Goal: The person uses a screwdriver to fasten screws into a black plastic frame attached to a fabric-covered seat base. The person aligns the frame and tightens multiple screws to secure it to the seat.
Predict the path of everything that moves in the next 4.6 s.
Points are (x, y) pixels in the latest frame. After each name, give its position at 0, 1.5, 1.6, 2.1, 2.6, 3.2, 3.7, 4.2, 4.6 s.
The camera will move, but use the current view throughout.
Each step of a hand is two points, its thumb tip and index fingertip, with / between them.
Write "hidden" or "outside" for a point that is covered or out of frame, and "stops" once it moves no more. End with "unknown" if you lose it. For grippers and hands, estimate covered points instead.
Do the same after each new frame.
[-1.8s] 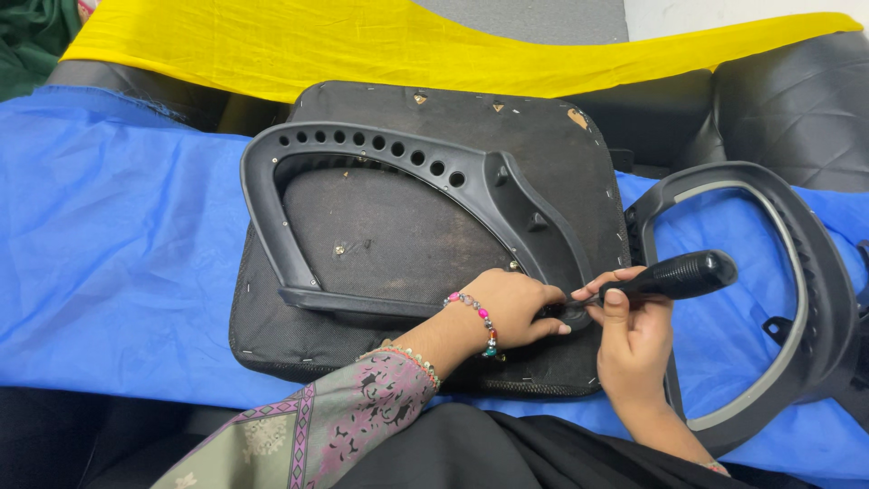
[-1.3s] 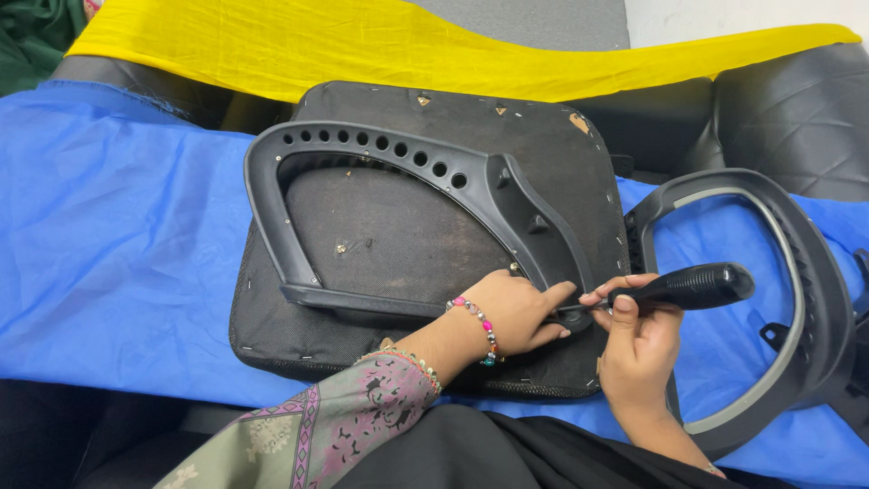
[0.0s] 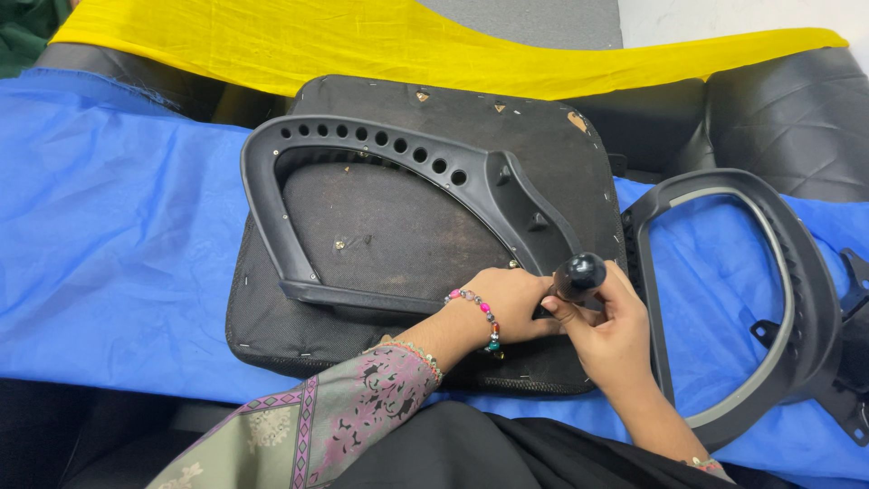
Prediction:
black-handled screwdriver: (576, 278) (625, 267) (622, 267) (591, 260) (647, 268) (611, 269) (637, 263) (653, 279) (632, 272)
left hand: (564, 329)/(552, 299) (566, 332)/(552, 298) (566, 333)/(551, 299) (565, 341)/(547, 303) (559, 340)/(549, 297) (568, 342)/(551, 302) stops
right hand: (546, 300)/(560, 282) (571, 285)/(571, 278) (569, 288)/(564, 271) (561, 293)/(566, 269) (592, 281)/(594, 273) (574, 296)/(585, 276) (588, 285)/(593, 267) (592, 295)/(612, 273) (585, 287)/(590, 278)

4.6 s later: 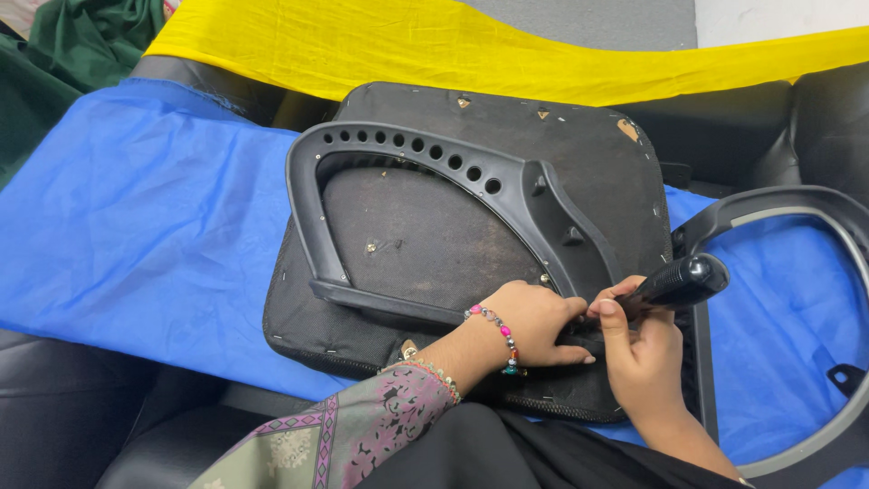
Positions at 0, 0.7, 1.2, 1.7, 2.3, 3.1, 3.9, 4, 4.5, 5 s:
black-handled screwdriver: (660, 289) (658, 299) (691, 327) (696, 323) (685, 324) (663, 297) (663, 342) (675, 346) (725, 346) (699, 333)
left hand: (586, 362)/(570, 317) (581, 369)/(588, 316) (585, 362)/(576, 324) (586, 363)/(579, 320) (583, 364)/(597, 295) (574, 368)/(584, 319) (575, 356)/(579, 316) (573, 357)/(579, 316) (585, 362)/(589, 315) (593, 359)/(589, 293)
right hand: (606, 303)/(614, 293) (601, 313)/(612, 297) (629, 322)/(642, 307) (635, 319)/(647, 303) (624, 319)/(633, 308) (607, 307)/(617, 294) (604, 333)/(611, 325) (614, 334)/(621, 324) (662, 330)/(670, 319) (635, 325)/(643, 316)

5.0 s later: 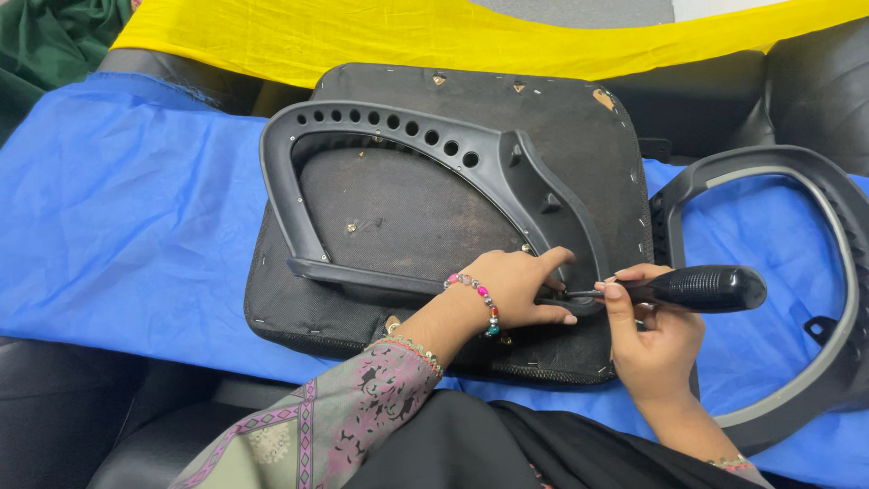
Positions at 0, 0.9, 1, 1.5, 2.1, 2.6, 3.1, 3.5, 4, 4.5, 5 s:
black-handled screwdriver: (671, 289) (629, 249) (632, 259) (636, 254) (674, 273) (669, 286) (667, 283) (629, 264) (653, 259) (637, 289) (645, 250)
left hand: (571, 323)/(567, 261) (563, 311)/(556, 281) (562, 311)/(556, 282) (563, 313)/(552, 275) (556, 309)/(532, 245) (552, 311)/(534, 237) (554, 311)/(537, 238) (554, 311)/(537, 239) (555, 314)/(545, 244) (556, 315)/(547, 246) (569, 314)/(565, 281)
right hand: (610, 286)/(618, 277) (577, 274)/(582, 262) (579, 272)/(587, 262) (582, 283)/(586, 264) (616, 289)/(626, 262) (608, 297)/(618, 276) (605, 295)/(615, 275) (588, 294)/(588, 275) (585, 268)/(605, 270) (583, 306)/(588, 288) (598, 286)/(588, 270)

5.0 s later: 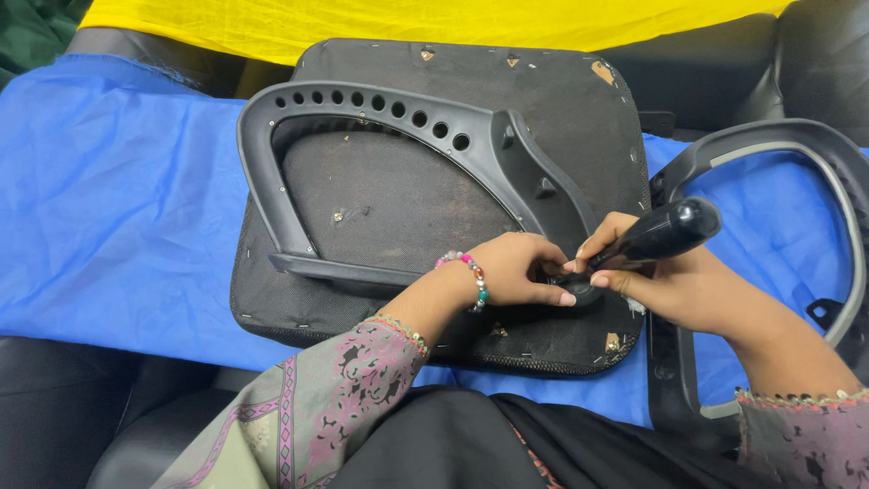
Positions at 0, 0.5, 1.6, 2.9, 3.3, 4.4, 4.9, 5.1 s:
black-handled screwdriver: (641, 242) (667, 250) (695, 262) (675, 264) (636, 264) (692, 268) (687, 277) (679, 275)
left hand: (564, 308)/(560, 273) (578, 290)/(562, 281) (584, 300)/(543, 298) (566, 331)/(557, 283) (576, 323)/(549, 280) (582, 320)/(543, 293) (579, 317)/(545, 288) (579, 318)/(547, 284)
right hand: (593, 280)/(583, 263) (615, 256)/(625, 237) (726, 227)/(737, 224) (707, 267)/(698, 230) (629, 284)/(643, 239) (697, 274)/(715, 243) (691, 281)/(715, 251) (683, 280)/(706, 247)

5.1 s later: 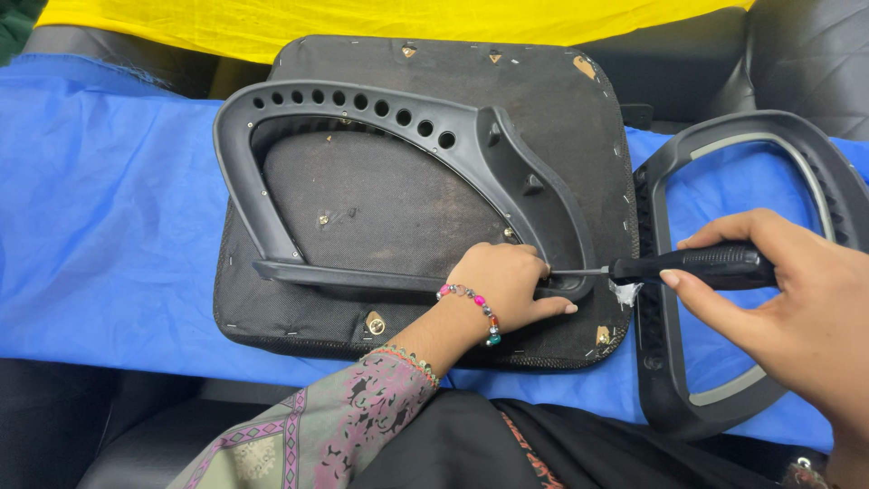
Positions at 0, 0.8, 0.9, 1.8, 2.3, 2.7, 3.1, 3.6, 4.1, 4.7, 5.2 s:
black-handled screwdriver: (673, 269) (675, 272) (672, 269) (651, 277) (642, 268) (645, 272) (627, 277) (661, 277) (663, 275) (675, 269) (666, 270)
left hand: (573, 313)/(538, 280) (569, 320)/(545, 285) (569, 325)/(548, 286) (574, 321)/(545, 285) (568, 319)/(554, 281) (571, 315)/(554, 278) (571, 315)/(545, 281) (575, 317)/(545, 287) (576, 317)/(533, 299) (527, 330)/(568, 279) (529, 334)/(560, 284)
right hand: (678, 274)/(699, 240) (679, 272)/(697, 241) (674, 270)/(691, 239) (646, 285)/(666, 249) (631, 277)/(666, 243) (643, 255)/(697, 260) (610, 278)/(644, 244) (663, 257)/(693, 243) (666, 260)/(693, 248) (679, 255)/(706, 247) (667, 255)/(691, 240)

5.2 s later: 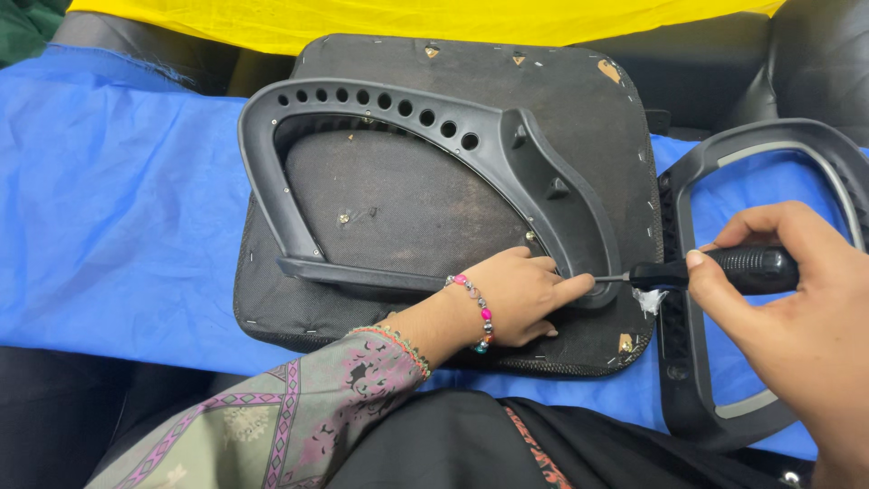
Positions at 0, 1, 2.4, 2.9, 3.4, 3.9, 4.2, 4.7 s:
black-handled screwdriver: (695, 273) (691, 276) (668, 258) (669, 233) (679, 238) (646, 264) (651, 253) (652, 263)
left hand: (548, 334)/(582, 285) (552, 322)/(579, 273) (580, 311)/(566, 272) (577, 307)/(567, 253) (567, 295)/(545, 227) (567, 295)/(546, 227) (566, 296)/(549, 235) (567, 296)/(557, 256)
right hand: (698, 258)/(723, 243) (696, 254)/(724, 246) (661, 246)/(702, 233) (654, 228)/(716, 169) (671, 238)/(725, 195) (625, 274)/(667, 219) (615, 263)/(669, 217) (617, 260)/(689, 210)

